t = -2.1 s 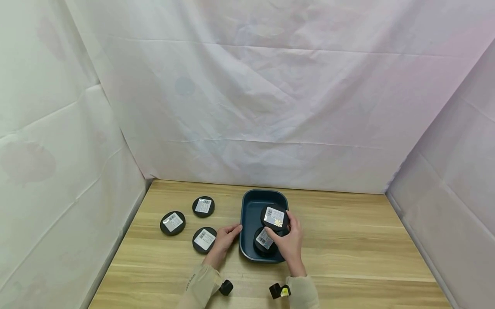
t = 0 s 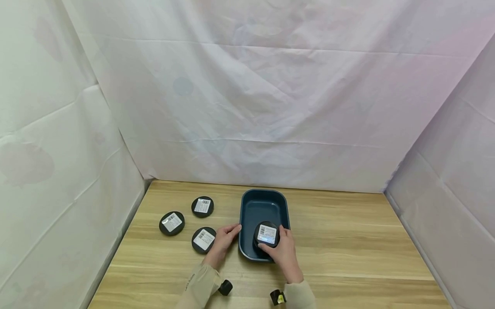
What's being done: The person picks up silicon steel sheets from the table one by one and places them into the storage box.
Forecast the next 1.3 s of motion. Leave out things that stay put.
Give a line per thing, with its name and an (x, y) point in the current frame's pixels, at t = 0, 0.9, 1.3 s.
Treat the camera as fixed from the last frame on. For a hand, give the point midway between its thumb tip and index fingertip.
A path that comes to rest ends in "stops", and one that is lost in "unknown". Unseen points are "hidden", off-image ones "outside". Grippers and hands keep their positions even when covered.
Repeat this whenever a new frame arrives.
left hand: (241, 227) (228, 226) (207, 226)
right hand: (271, 237) (295, 232) (295, 238)

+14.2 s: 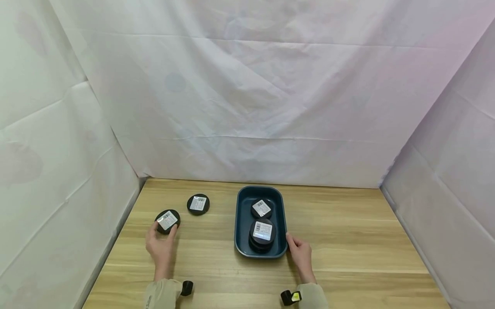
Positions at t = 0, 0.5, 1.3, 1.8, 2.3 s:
black round disc with white label: (167, 221) (167, 221) (167, 220) (168, 218) (167, 210)
left hand: (164, 226) (162, 225) (164, 227) (165, 225) (164, 215)

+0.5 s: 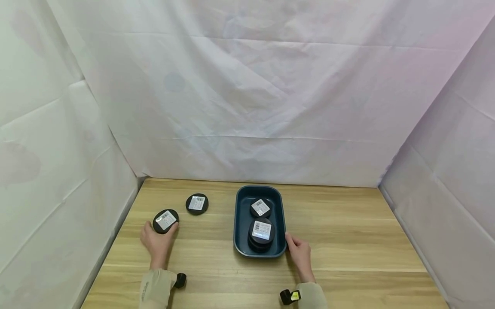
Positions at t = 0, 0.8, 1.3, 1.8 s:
black round disc with white label: (166, 221) (166, 220) (167, 218) (166, 209)
left hand: (161, 225) (162, 227) (164, 225) (163, 214)

